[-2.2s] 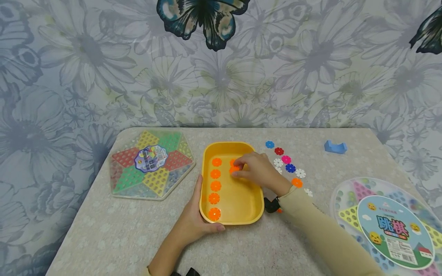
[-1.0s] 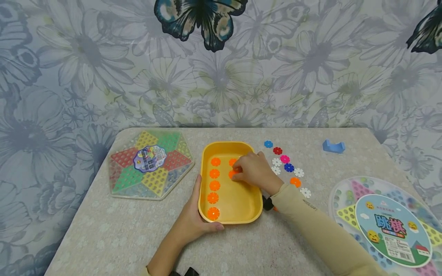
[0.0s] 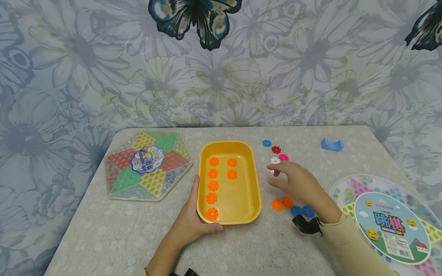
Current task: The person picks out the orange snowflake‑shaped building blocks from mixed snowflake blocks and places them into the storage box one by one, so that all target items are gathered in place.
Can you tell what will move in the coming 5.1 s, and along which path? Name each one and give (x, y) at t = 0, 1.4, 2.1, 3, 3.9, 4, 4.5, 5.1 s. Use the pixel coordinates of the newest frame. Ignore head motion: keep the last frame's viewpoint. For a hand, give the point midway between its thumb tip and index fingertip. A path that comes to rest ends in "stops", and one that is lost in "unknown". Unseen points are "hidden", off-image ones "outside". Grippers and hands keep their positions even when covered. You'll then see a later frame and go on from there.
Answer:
orange snowflake block: (278, 205) (271, 204) (272, 191) (234, 179) (231, 187) stops
right hand: (262, 175) (265, 205) (266, 192) (229, 182) (226, 190) (226, 190) (239, 171) (275, 200)

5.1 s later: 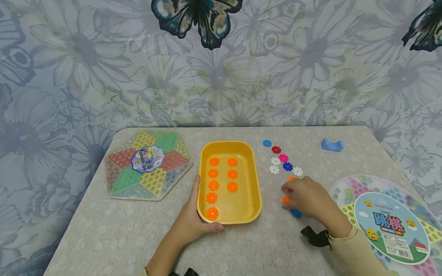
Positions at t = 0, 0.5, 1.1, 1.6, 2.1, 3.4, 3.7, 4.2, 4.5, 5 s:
orange snowflake block: (287, 201) (284, 197) (281, 198) (270, 179) (237, 190) (232, 198) stops
right hand: (276, 198) (277, 199) (273, 200) (262, 182) (231, 195) (229, 205) (227, 193) (270, 170) (285, 179) (287, 181)

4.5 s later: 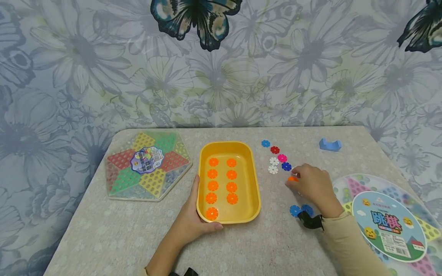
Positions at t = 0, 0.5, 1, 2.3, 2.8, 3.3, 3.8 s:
orange snowflake block: (293, 180) (292, 180) (288, 182) (275, 180) (240, 199) (232, 212) (232, 213)
right hand: (283, 179) (286, 181) (281, 184) (266, 183) (234, 203) (227, 215) (227, 215)

